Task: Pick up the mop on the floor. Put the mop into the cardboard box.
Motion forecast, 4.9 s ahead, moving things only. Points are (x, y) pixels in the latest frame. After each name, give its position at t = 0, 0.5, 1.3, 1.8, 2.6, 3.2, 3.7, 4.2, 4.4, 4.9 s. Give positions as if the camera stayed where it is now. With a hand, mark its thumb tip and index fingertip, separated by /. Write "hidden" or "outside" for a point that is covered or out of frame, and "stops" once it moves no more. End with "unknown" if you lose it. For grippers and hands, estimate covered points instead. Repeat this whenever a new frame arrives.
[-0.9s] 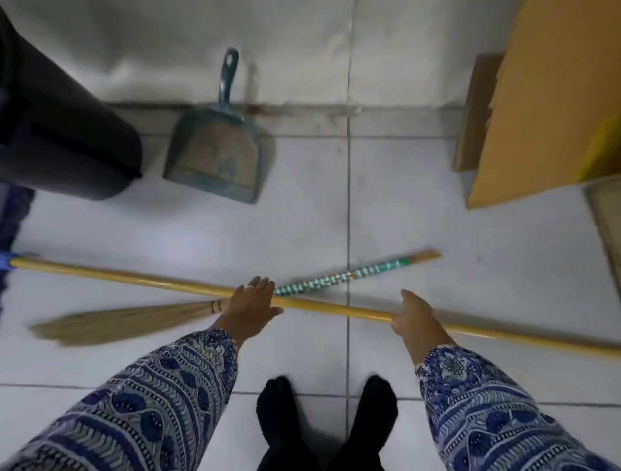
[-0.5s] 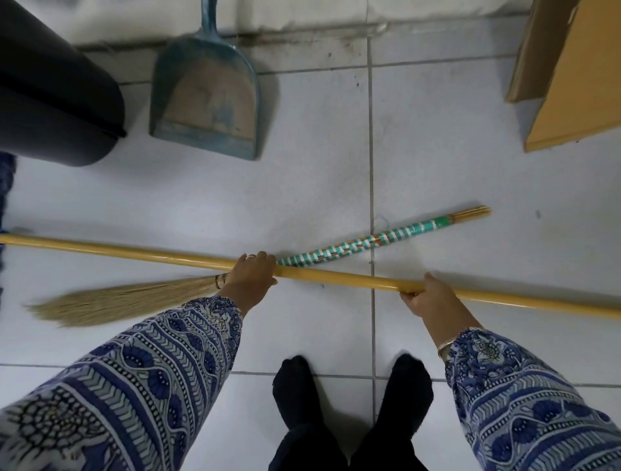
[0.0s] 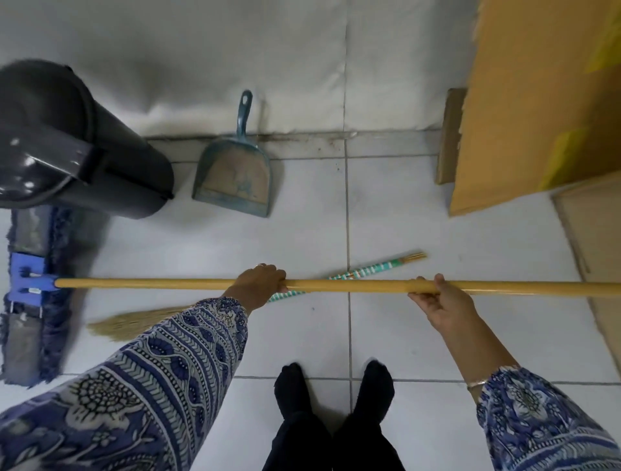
blue mop with yellow handle: (310, 286) hidden hidden hidden hidden hidden hidden hidden hidden (574, 256)
left hand: (286, 282)/(278, 283) (329, 273)/(289, 300) unknown

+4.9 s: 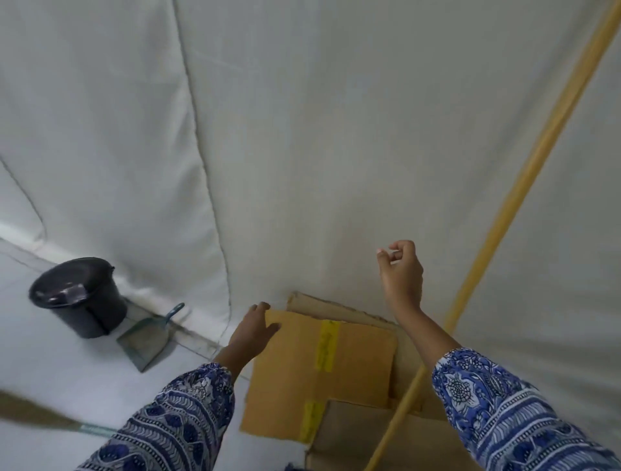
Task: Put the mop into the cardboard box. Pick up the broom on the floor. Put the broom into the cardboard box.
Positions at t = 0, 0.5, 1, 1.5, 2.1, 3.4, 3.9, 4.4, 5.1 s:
straw broom with green striped handle: (85, 428) (85, 428) (85, 428) (98, 422) (105, 400) outside outside outside (518, 465)
left hand: (279, 323)/(267, 307) (55, 346)/(55, 339) (74, 390)/(76, 385) (101, 432)/(109, 424) (102, 406)/(110, 403) (342, 467)/(343, 450) outside outside/(495, 468) (491, 459)/(486, 453)
right hand: (382, 249)/(390, 249) (207, 307)/(210, 308) (161, 372)/(160, 376) (158, 433)/(158, 441) (166, 390)/(170, 397) (420, 373)/(432, 368) (580, 420)/(580, 414) (537, 411)/(535, 405) (521, 400)/(518, 393)

